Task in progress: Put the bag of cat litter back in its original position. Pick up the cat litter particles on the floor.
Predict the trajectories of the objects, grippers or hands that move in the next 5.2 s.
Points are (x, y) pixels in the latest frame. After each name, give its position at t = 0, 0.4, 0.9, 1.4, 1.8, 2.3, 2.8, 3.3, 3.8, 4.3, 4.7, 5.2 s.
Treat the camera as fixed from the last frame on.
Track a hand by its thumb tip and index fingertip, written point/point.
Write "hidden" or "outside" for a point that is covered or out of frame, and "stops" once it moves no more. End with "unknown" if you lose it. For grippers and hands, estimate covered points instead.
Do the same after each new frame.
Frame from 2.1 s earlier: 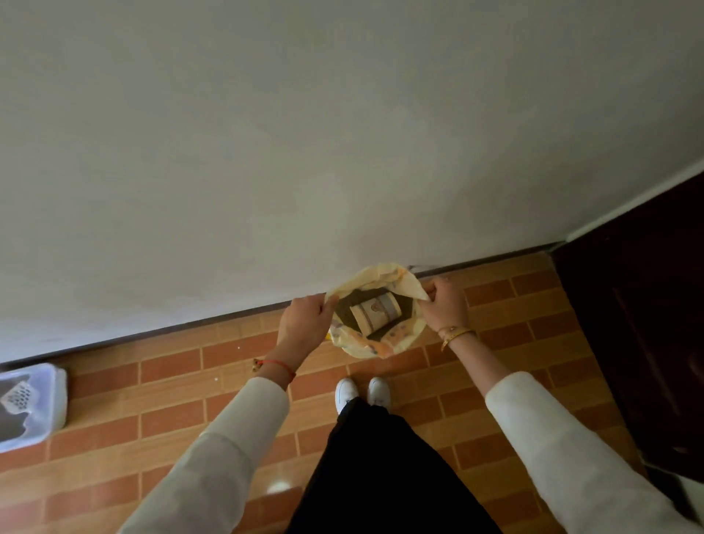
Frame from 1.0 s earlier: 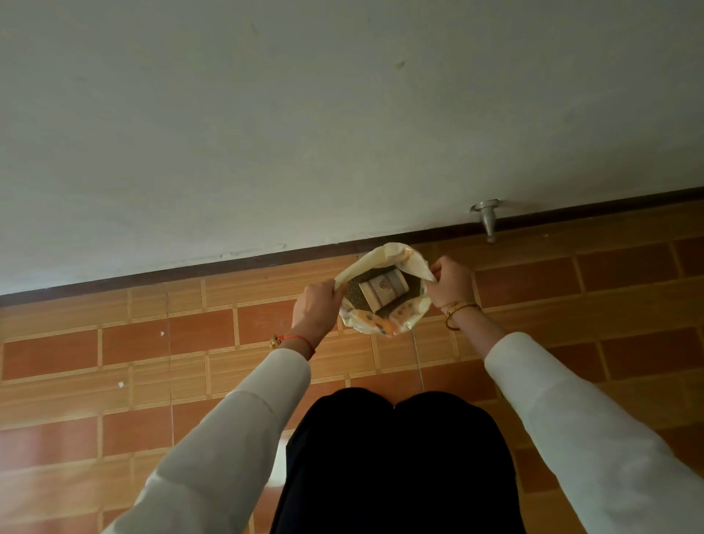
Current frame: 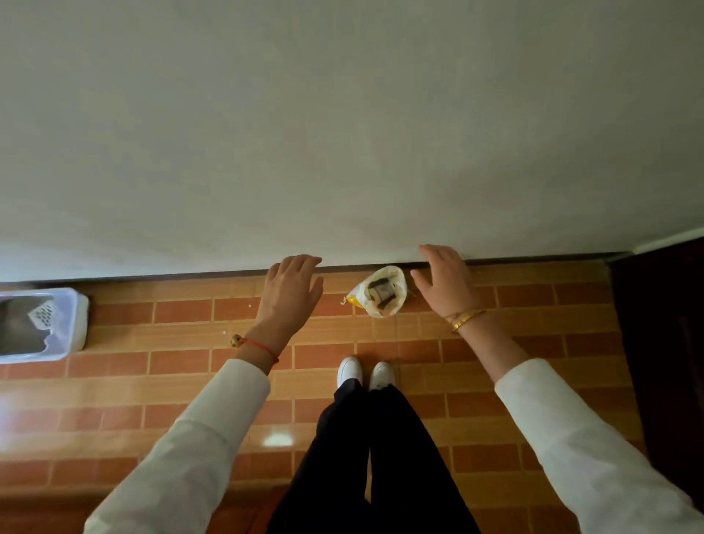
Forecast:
left hand: (318, 278)/(316, 259) (251, 312)/(245, 275) (96, 499)/(77, 458) outside outside outside outside outside outside outside outside outside
right hand: (413, 269)/(421, 247) (407, 265)/(412, 225) (297, 330)/(291, 281) outside outside outside outside outside outside outside outside outside

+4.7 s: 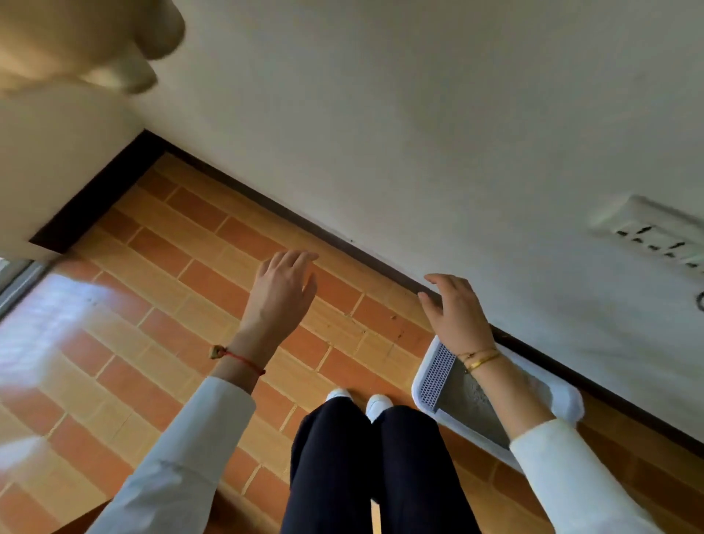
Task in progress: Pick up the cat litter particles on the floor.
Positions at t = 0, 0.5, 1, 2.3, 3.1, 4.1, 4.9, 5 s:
left hand: (313, 274)/(314, 256) (333, 290)/(336, 280) (318, 291)/(331, 284) (311, 317)/(322, 308) (305, 323)/(316, 313) (309, 323)/(320, 313) (322, 328)/(335, 320) (317, 328)/(329, 319)
right hand: (421, 294)/(426, 278) (381, 304)/(388, 301) (365, 314)/(372, 308) (346, 320)/(355, 315) (332, 322)/(339, 321) (352, 322)/(360, 322) (334, 333)/(337, 333) (339, 338)/(345, 338)

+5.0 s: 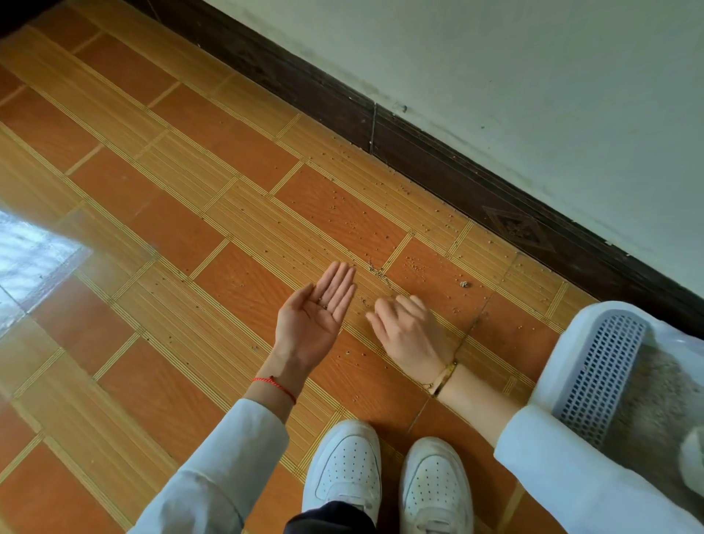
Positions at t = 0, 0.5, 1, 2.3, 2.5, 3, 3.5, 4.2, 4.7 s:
small gray cat litter particles: (377, 272) (377, 272) (377, 272) (377, 272) (377, 272) (370, 258) (370, 276) (391, 294) (384, 293)
left hand: (318, 285)/(346, 269) (309, 285)/(338, 269) (323, 284)/(354, 269) (346, 288)/(375, 278) (336, 285)/(365, 273) (308, 280)/(335, 265) (348, 276)/(376, 265) (381, 273)/(410, 265) (380, 275)/(410, 264)
right hand: (366, 311)/(377, 313) (366, 341)/(363, 343) (394, 314)/(404, 318) (359, 318)/(365, 318) (384, 273)/(389, 276) (370, 257)/(371, 266) (371, 267)/(379, 274) (412, 268)/(419, 272) (476, 310)/(494, 323)

